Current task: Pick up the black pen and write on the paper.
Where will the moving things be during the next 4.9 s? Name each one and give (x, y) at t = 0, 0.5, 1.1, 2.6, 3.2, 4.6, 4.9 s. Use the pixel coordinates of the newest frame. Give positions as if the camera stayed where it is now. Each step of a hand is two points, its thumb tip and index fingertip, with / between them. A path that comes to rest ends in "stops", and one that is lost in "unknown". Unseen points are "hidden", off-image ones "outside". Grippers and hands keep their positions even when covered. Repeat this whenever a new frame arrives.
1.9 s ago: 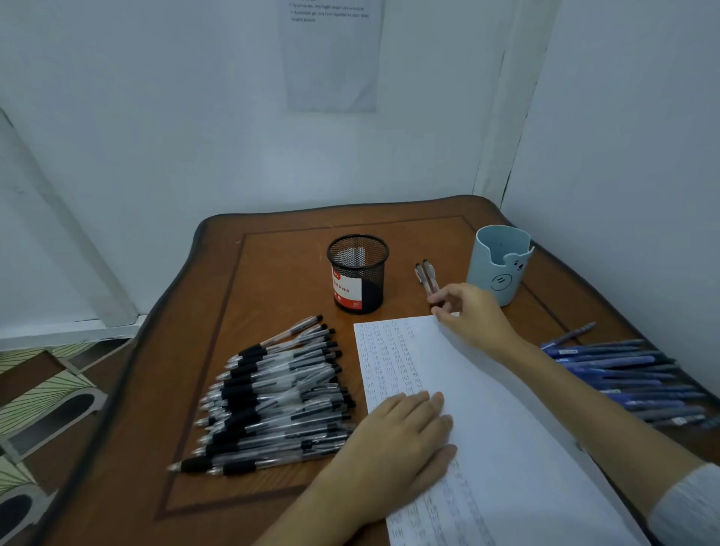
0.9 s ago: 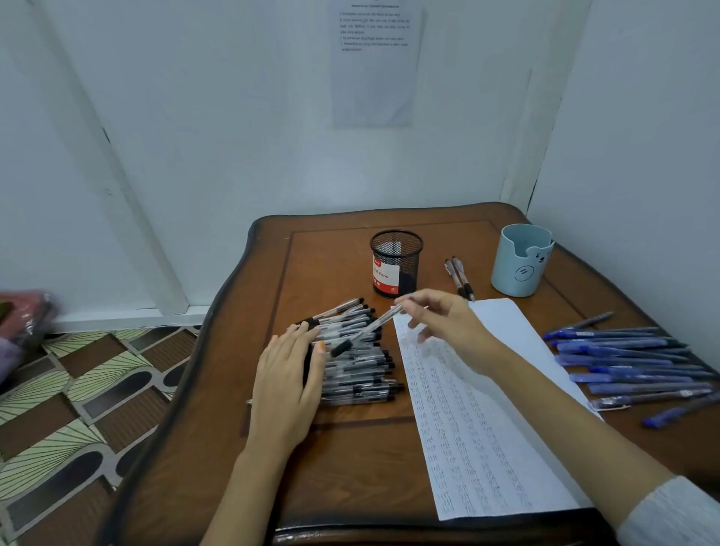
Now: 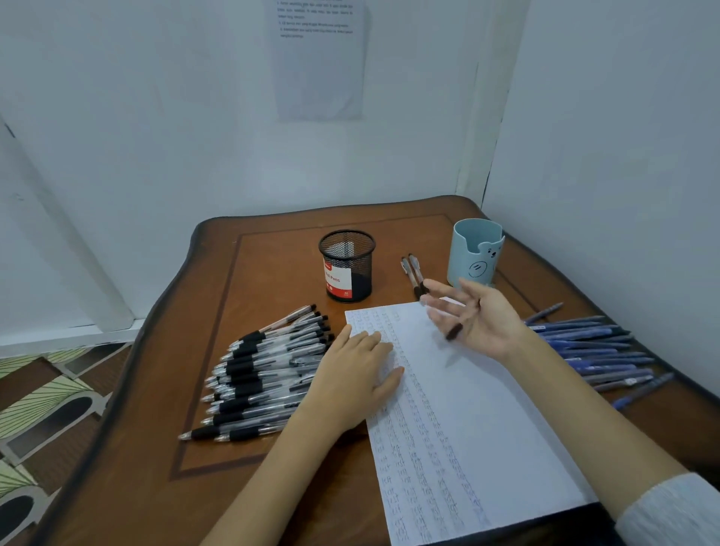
clear pen with black grip: (464, 319) (437, 275) (428, 282) (432, 283) (443, 278) (411, 266) (410, 267)
left hand: (407, 362)/(396, 338) (405, 364)/(398, 333) (401, 365)/(397, 331) (397, 382)/(385, 377) (401, 368)/(397, 332) (397, 380)/(386, 376) (402, 380)/(391, 374)
right hand: (453, 281)/(427, 289) (408, 268)/(416, 288) (405, 292)/(415, 303) (408, 293)/(417, 302) (435, 258)/(422, 255) (398, 270)/(401, 271) (345, 310)/(339, 301)

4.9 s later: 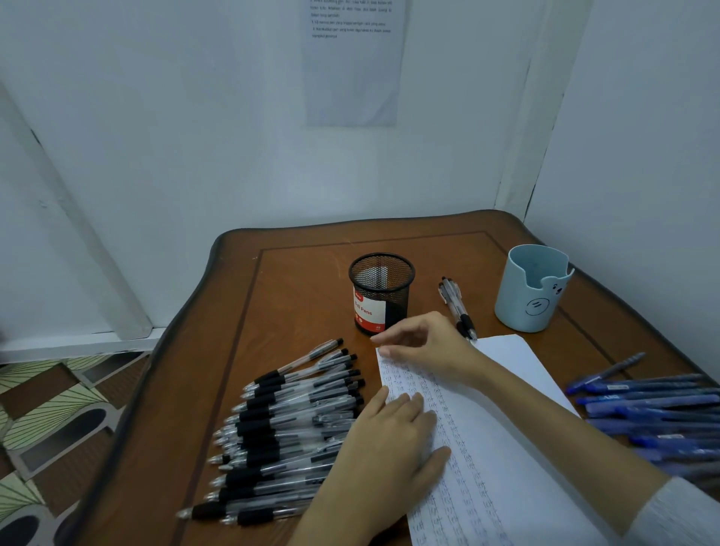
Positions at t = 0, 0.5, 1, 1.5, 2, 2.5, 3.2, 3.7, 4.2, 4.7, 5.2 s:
clear pen with black grip: (299, 375) (303, 366) (438, 307) (513, 364) (478, 335) (486, 326) (481, 331) (481, 331) (484, 330) (490, 327) (485, 332)
left hand: (451, 454)/(433, 436) (457, 457)/(446, 394) stops
right hand: (378, 351)/(371, 340) (352, 355)/(349, 350) (473, 275)/(460, 279) (499, 297)/(473, 293) (492, 301)/(451, 326) (444, 314)/(449, 339) (444, 333)/(460, 353) (449, 335)/(467, 352) (450, 333)/(469, 351) (453, 327)/(470, 348) (470, 305)/(457, 302)

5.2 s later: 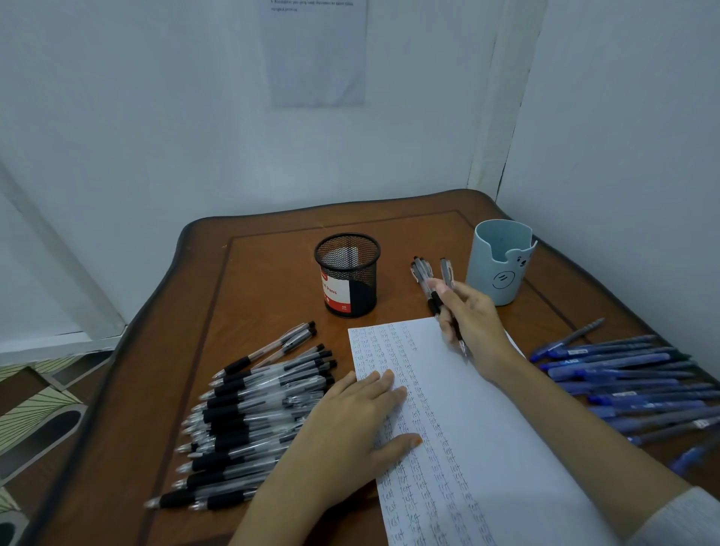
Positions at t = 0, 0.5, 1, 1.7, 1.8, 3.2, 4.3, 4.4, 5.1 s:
clear pen with black grip: (454, 307) (447, 302) (429, 283) stops
clear pen with black grip: hidden hidden hidden hidden hidden (502, 335) (456, 306) stops
left hand: (425, 430)/(418, 370) (424, 431)/(417, 370) (432, 435)/(417, 370) (422, 417)/(413, 374) (407, 398)/(403, 377) (407, 407)/(411, 373) (418, 413)/(419, 376) (419, 416)/(420, 378) (416, 418)/(417, 379)
right hand: (438, 281)/(426, 280) (440, 296)/(440, 279) (413, 274)/(422, 268) (418, 286)/(416, 276) (408, 302)/(400, 297) (496, 281)/(474, 276) (419, 308)/(435, 330) (423, 313)/(436, 332) (421, 317)/(437, 332)

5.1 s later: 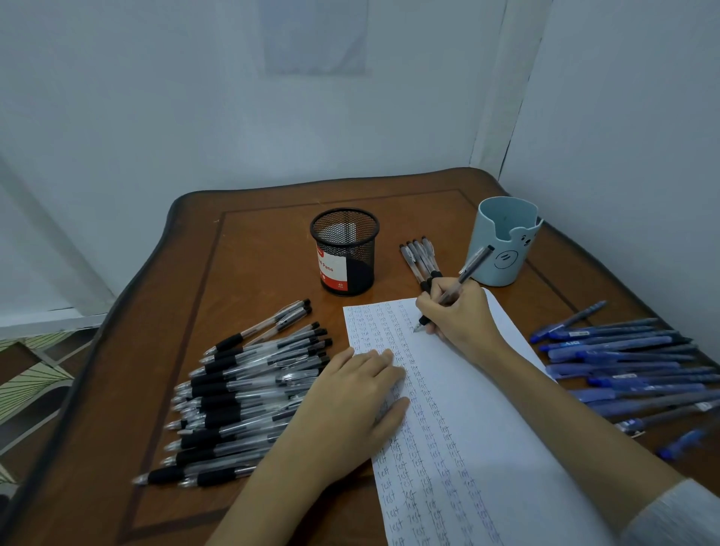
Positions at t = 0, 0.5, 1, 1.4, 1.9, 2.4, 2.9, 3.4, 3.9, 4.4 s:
clear pen with black grip: (454, 288) (457, 288) (456, 288) (462, 290) (462, 300) (438, 275) (428, 268) (433, 263) stops
clear pen with black grip: hidden hidden hidden hidden hidden hidden hidden hidden (280, 391) (303, 366)
left hand: (413, 398)/(414, 359) (414, 400)/(417, 356) (408, 403)/(401, 386) (414, 400)/(414, 356) (415, 393)/(415, 353) (412, 394)/(416, 353) (407, 401)/(404, 383) (424, 439)/(413, 419) (386, 533)/(396, 473) (386, 538)/(395, 474)
right hand: (420, 296)/(436, 311) (422, 294)/(438, 310) (424, 296)/(439, 311) (452, 255)/(438, 273) (453, 263)/(430, 281) (421, 263)/(425, 260) (408, 252)/(420, 238) (395, 321)/(392, 318) (331, 380)/(327, 375) (361, 330)/(353, 331)

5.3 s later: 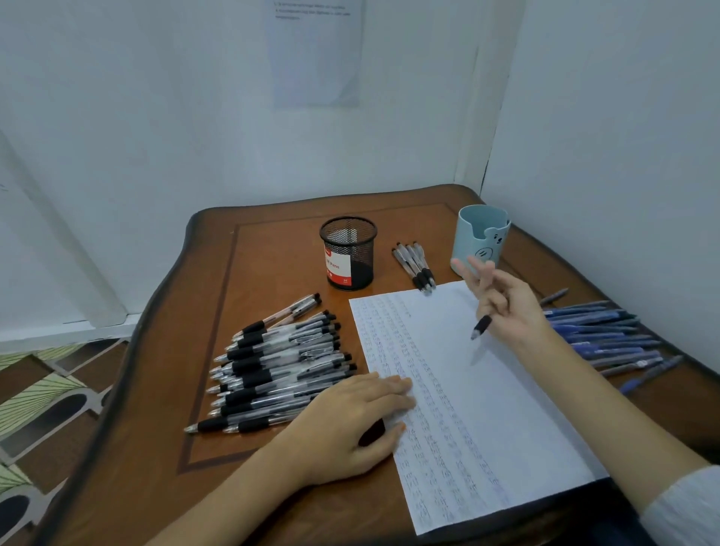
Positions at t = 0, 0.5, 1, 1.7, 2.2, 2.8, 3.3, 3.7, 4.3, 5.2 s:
clear pen with black grip: (491, 313) (447, 273) (443, 280) (445, 281) (447, 280) (446, 281) (449, 279) (462, 269) (438, 267) (421, 260)
right hand: (473, 270)/(461, 261) (430, 254)/(437, 281) (408, 274)/(429, 293) (413, 289)/(429, 300) (416, 291)/(428, 301) (418, 292)/(430, 301) (418, 285)/(428, 298) (443, 252)/(444, 279) (431, 257)/(425, 267) (352, 302)/(347, 294)

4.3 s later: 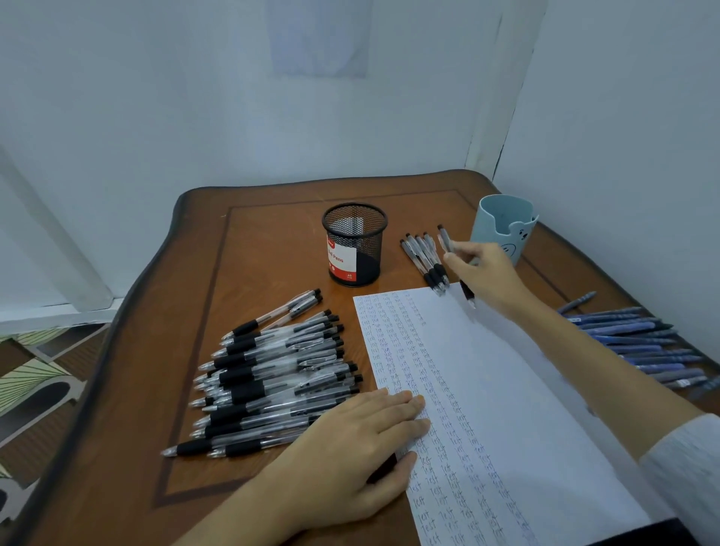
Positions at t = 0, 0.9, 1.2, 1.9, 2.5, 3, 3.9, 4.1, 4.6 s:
clear pen with black grip: (456, 266) (437, 257) stops
clear pen with black grip: (281, 335) (281, 335) (276, 336) (431, 282) (495, 305) (479, 273) (462, 285) stops
right hand: (447, 253)/(440, 264) (358, 303)/(353, 294) (331, 327)/(312, 311) (447, 228)/(431, 234) (481, 250)/(441, 254) (435, 257)/(451, 282) (430, 298)/(448, 307) stops

